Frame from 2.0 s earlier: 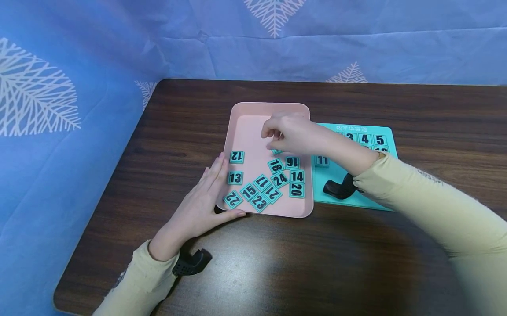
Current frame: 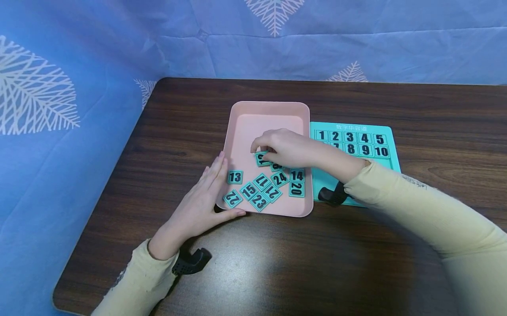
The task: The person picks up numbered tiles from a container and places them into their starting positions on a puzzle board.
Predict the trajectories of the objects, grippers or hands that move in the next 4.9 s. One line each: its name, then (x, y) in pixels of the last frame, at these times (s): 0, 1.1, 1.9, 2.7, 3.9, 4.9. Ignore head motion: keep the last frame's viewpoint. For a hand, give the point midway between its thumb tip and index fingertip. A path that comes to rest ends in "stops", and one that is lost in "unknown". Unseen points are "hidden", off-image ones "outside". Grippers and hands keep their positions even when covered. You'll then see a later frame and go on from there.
teal number 12 tile: (264, 159) (311, 147) (338, 155) (337, 159) stops
right hand: (264, 156) (318, 146) (347, 156) (347, 160) (348, 163) (333, 153)

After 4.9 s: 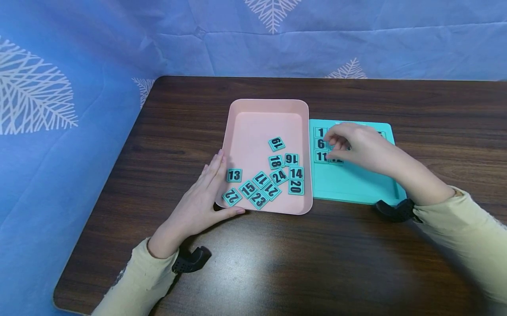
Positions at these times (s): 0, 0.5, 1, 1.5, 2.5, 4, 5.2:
teal number 13 tile: (234, 176) (234, 176) (234, 176) (234, 176) (238, 176) (329, 158) (354, 158)
right hand: (332, 151) (294, 146) (255, 164) (244, 173) (246, 177) (337, 160) (362, 160)

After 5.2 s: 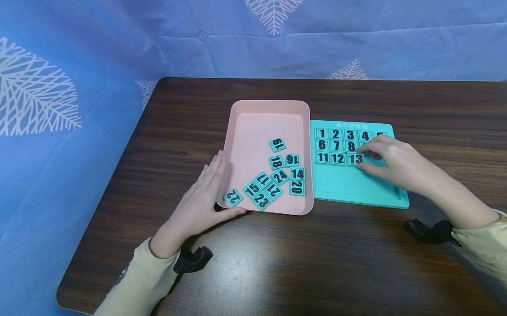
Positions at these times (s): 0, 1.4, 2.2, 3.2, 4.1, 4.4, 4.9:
right hand: (364, 160) (361, 162) (346, 160) (296, 174) (297, 178) (299, 176) (299, 168)

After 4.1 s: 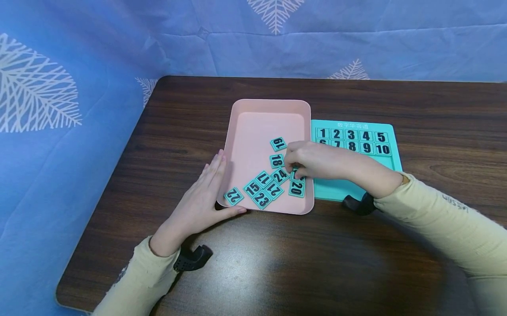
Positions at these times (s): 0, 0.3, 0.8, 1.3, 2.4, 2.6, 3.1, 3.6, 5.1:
teal number 14 tile: (298, 173) (298, 173) (296, 169) (326, 155) (371, 159) stops
right hand: (298, 178) (299, 176) (300, 168) (331, 151) (378, 154) (377, 155) (374, 154) stops

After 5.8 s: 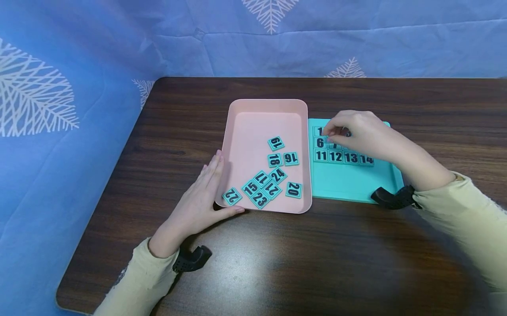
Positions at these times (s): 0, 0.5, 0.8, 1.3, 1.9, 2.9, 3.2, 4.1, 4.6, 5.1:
right hand: (331, 139) (298, 143) (289, 142) (287, 147) (290, 145) (285, 155) (285, 152) (273, 162) (255, 181) (255, 188)

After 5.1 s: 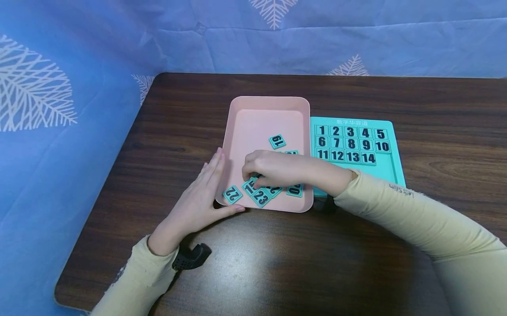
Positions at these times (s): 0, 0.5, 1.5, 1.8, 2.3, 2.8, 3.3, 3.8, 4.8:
teal number 15 tile: (251, 186) (255, 184) (301, 159) (317, 155) (355, 151) (381, 154) (388, 159) stops
right hand: (256, 187) (260, 183) (309, 154) (327, 150) (365, 146) (390, 145) (397, 149) (394, 150) (392, 151)

